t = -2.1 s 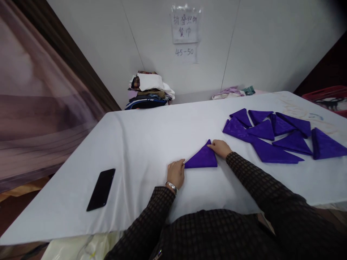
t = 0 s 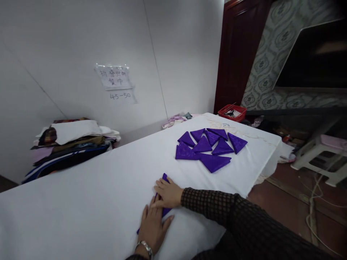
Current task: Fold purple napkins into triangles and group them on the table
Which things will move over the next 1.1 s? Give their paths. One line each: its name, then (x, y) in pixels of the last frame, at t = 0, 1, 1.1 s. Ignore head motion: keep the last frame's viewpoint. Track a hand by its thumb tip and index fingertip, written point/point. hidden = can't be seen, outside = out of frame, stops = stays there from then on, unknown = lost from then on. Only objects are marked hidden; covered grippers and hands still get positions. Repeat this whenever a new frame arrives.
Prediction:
purple napkin folded into a triangle: (160, 201) (162, 194) (162, 194)
right hand: (152, 209)/(153, 191) (154, 227)/(150, 200) (157, 231)/(153, 202)

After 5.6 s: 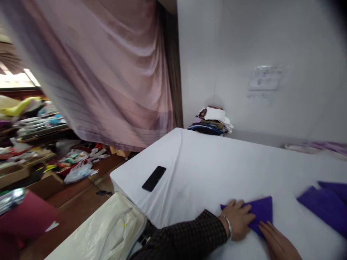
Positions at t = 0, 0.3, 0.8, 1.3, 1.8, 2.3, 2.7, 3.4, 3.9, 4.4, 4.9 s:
purple napkin folded into a triangle: (258, 212) (254, 208) (257, 210) (256, 212) (251, 211) (247, 213) (246, 212) (242, 208) (243, 209) (248, 210) (253, 214)
left hand: (252, 229)/(256, 217) (248, 222)/(255, 212) (251, 225)/(256, 212) (257, 234)/(256, 212) (259, 234)/(258, 213) (220, 207)/(219, 196) (227, 207)/(225, 205) (221, 200)/(222, 205) (221, 200)/(220, 205) (242, 208)/(243, 198) (252, 225)/(245, 200)
right hand: (268, 246)/(261, 226) (274, 244)/(263, 217) (270, 201)/(272, 192) (268, 198)/(272, 190) (245, 198)/(250, 188) (248, 201)/(254, 192) (248, 201)/(254, 192) (248, 197)/(253, 188) (248, 198)/(252, 189) (248, 199)/(252, 189) (259, 196)/(262, 188)

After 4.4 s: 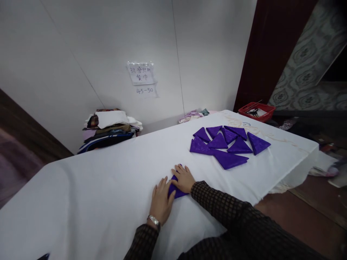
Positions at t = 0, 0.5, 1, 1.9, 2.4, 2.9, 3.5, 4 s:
purple napkin folded into a triangle: (175, 189) (179, 187) (178, 184) (177, 182) (189, 177) (196, 179) (196, 180) (194, 182)
left hand: (170, 193)/(169, 183) (181, 195)/(171, 183) (181, 195)/(171, 182) (179, 195)/(170, 182) (190, 192)/(183, 179) (180, 182)/(190, 173) (178, 184)/(189, 174) (178, 183)/(173, 174)
right hand: (171, 181)/(171, 170) (176, 172)/(176, 164) (179, 177)/(179, 163) (179, 178)/(184, 165) (192, 172)/(192, 159) (203, 173)/(209, 163) (206, 166)/(212, 158) (209, 171)/(210, 159)

